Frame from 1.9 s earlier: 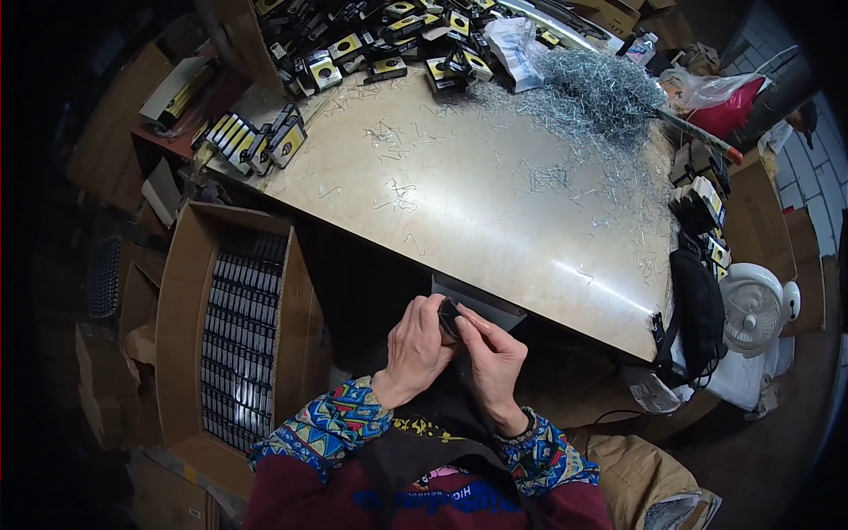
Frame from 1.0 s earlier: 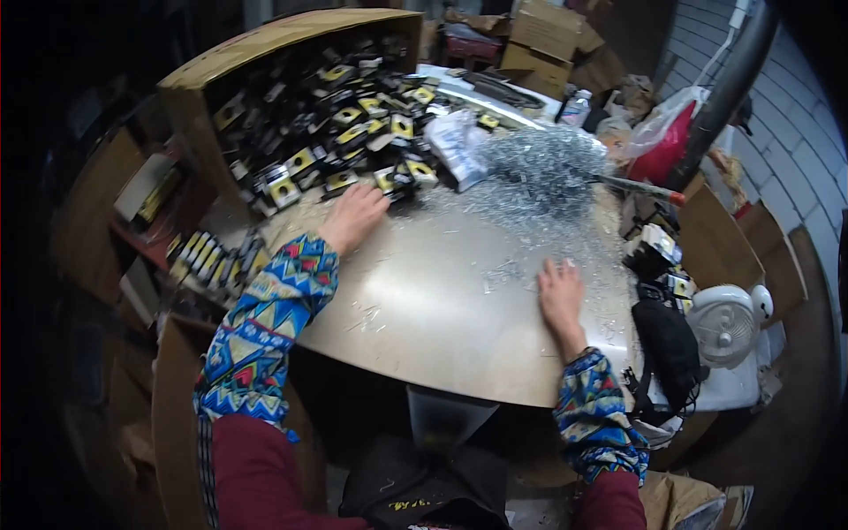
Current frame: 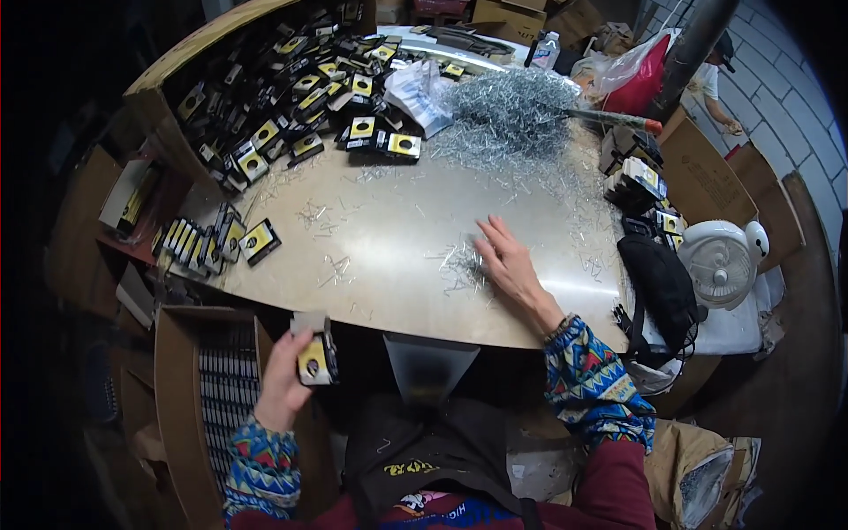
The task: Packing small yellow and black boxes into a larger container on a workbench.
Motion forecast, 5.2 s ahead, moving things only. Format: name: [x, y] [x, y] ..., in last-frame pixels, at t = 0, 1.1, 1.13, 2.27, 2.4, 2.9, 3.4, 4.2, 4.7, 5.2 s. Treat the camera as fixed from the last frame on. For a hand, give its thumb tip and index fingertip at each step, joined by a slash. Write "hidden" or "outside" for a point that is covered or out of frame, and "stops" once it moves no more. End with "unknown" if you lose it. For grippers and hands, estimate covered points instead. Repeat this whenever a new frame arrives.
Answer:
small yellow and black box: [314, 355] [418, 413] [416, 412] [403, 393] [405, 387] [397, 376] [393, 376] [385, 369] [391, 374] [404, 355]
bunch of metal pins: [464, 265] [410, 402] [410, 402] [398, 390] [398, 386] [393, 378] [388, 369] [380, 364] [390, 369] [412, 348]
left hand: [305, 328]/[317, 328] [438, 422]/[411, 398] [436, 421]/[410, 398] [421, 402]/[392, 356] [422, 396]/[401, 356] [420, 383]/[391, 348] [413, 381]/[390, 353] [421, 377]/[379, 343] [423, 387]/[396, 345] [421, 382]/[386, 329]
right hand: [471, 248]/[471, 226] [430, 404]/[415, 387] [426, 412]/[411, 393] [428, 381]/[425, 373] [431, 375]/[429, 367] [412, 370]/[412, 357] [415, 359]/[414, 349] [419, 374]/[415, 357] [419, 350]/[419, 339] [440, 329]/[436, 322]

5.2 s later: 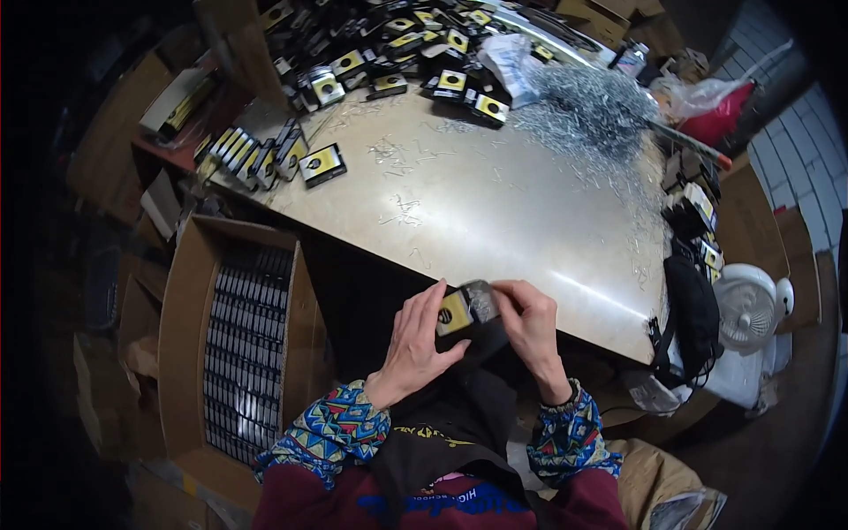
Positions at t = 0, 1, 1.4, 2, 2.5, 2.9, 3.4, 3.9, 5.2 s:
small yellow and black box: [462, 310] [454, 325] [450, 324] [450, 316] [451, 323] [455, 328] [449, 326] [452, 332] hidden
left hand: [461, 343]/[444, 281] [457, 336]/[445, 297] [467, 344]/[442, 293] [462, 338]/[435, 284] [455, 337]/[441, 292] [452, 346]/[444, 302] [451, 338]/[439, 306] [452, 341]/[439, 310] [341, 157]/[330, 132]
right hand: [496, 294]/[493, 286] [458, 329]/[462, 303] [466, 342]/[464, 308] [479, 322]/[481, 303] [460, 324]/[462, 305] [464, 322]/[463, 312] [455, 332]/[459, 320] [458, 332]/[458, 329] [550, 212]/[553, 198]

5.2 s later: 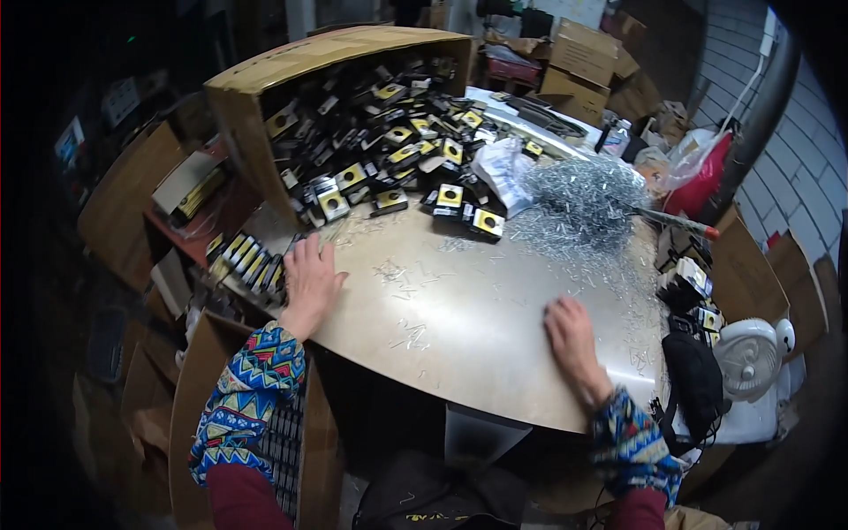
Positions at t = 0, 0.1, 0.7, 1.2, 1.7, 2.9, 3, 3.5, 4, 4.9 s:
small yellow and black box: [488, 224] [488, 224] [503, 215] [458, 317] [401, 451] [447, 473] [446, 475] [444, 465] [463, 439] [473, 428]
bunch of metal pins: hidden hidden [589, 337] [552, 319] [502, 336] [450, 460] [446, 468] [443, 461] [467, 430] hidden
left hand: [348, 274]/[336, 249] [390, 259]/[389, 233] [498, 239]/[497, 198] [456, 322]/[444, 313] [396, 441]/[401, 432] [458, 484]/[444, 460] [455, 483]/[444, 460] [463, 479]/[441, 437] [473, 456]/[448, 405] [482, 442]/[458, 390]
right hand: [548, 318]/[550, 303] [563, 288]/[567, 273] [600, 303]/[606, 289] [543, 330]/[549, 303] [491, 343]/[492, 318] [467, 480]/[456, 462] [462, 487]/[450, 470] [483, 456]/[478, 444] [490, 434]/[487, 428] [484, 429]/[491, 401]

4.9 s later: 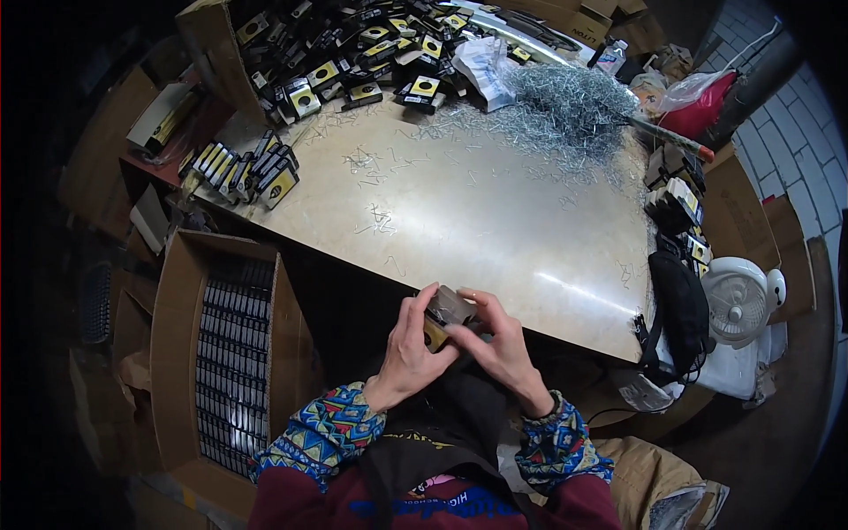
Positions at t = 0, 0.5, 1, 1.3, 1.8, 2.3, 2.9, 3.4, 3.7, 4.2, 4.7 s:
small yellow and black box: [443, 321] [447, 328] [442, 323] [438, 323] hidden hidden hidden [284, 195] stops
small yellow and black box: [363, 94] [363, 94] [363, 94] [363, 94] [363, 94] [364, 100] [403, 153] [353, 255] [385, 372] [423, 392] [419, 382]
bunch of metal pins: hidden hidden hidden hidden hidden [454, 150] [508, 204] [508, 235] [465, 224] [432, 338] [419, 378]
left hand: [455, 341]/[428, 280] [456, 340]/[440, 299] [447, 337]/[432, 299] [448, 333]/[434, 299] [379, 222]/[376, 190] [358, 114]/[359, 99] [402, 143]/[389, 132] [352, 225]/[357, 228] [379, 358]/[380, 349] [422, 380]/[423, 369] [433, 399]/[416, 371]
right hand: [456, 324]/[463, 293] [456, 330]/[458, 311] [454, 320]/[455, 304] [451, 330]/[451, 315] [453, 251]/[454, 226] [449, 165]/[452, 148] [499, 221]/[498, 201] [514, 234]/[516, 208] [455, 238]/[454, 211] [450, 323]/[450, 292] [441, 393]/[426, 373]

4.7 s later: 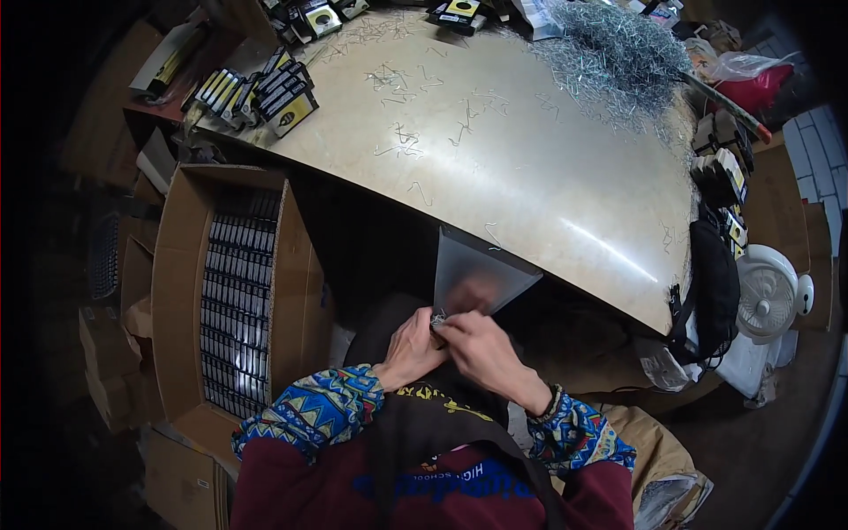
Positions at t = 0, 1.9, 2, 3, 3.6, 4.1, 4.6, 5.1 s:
small yellow and black box: [437, 327] [489, 257] [496, 255] [490, 252] [478, 260] [479, 266] [475, 255] [484, 245]
bunch of metal pins: [437, 321] [505, 251] [510, 248] hidden hidden hidden [477, 246] [497, 234]
left hand: [450, 345]/[433, 312] [474, 302]/[447, 228] [474, 299]/[451, 225] [473, 285]/[466, 215] [479, 285]/[465, 228] [474, 284]/[469, 231] [478, 282]/[459, 219] [475, 273]/[461, 208]
right hand: [460, 341]/[445, 317] [533, 246]/[530, 235] [536, 243]/[532, 233] [523, 244]/[518, 233] [495, 259]/[498, 241] [490, 258]/[489, 246] [513, 249]/[509, 231] [517, 237]/[513, 232]

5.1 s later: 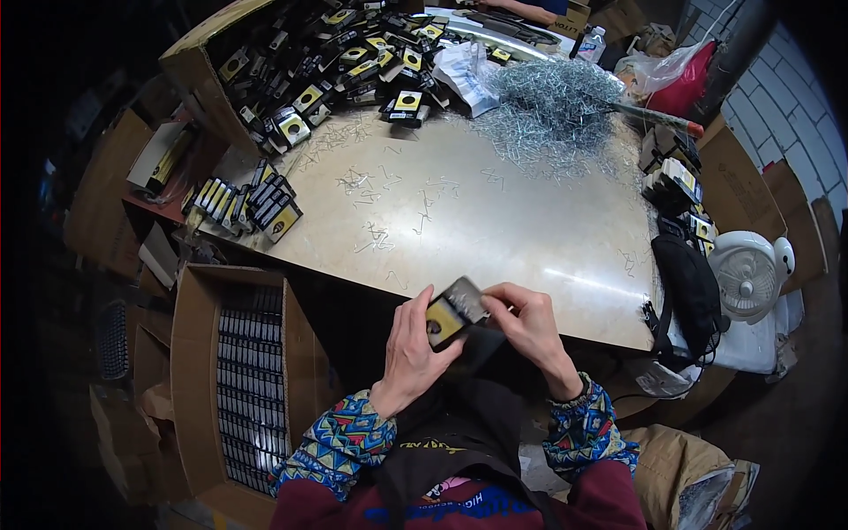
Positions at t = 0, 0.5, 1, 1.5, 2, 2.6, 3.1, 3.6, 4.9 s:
small yellow and black box: [452, 315] [439, 316] [446, 316] [438, 323] [439, 325] [447, 326] [383, 231] hidden [300, 218]
small yellow and black box: [407, 103] [407, 103] [407, 103] [407, 103] [407, 103] [407, 103] [407, 103] [408, 100] [425, 394]
bunch of metal pins: hidden hidden hidden hidden hidden hidden hidden [454, 139] [458, 258]
left hand: [455, 340]/[430, 288] [462, 337]/[431, 295] [458, 336]/[425, 285] [451, 333]/[429, 301] [452, 331]/[423, 295] [456, 326]/[437, 301] [379, 251]/[366, 215] [399, 120]/[424, 109] [423, 380]/[424, 371]
right hand: [482, 303]/[479, 299] [475, 312]/[475, 310] [488, 317]/[488, 305] [453, 331]/[453, 308] [450, 329]/[447, 314] [465, 332]/[461, 317] [449, 259]/[448, 231] [431, 147]/[440, 126] [444, 266]/[444, 238]

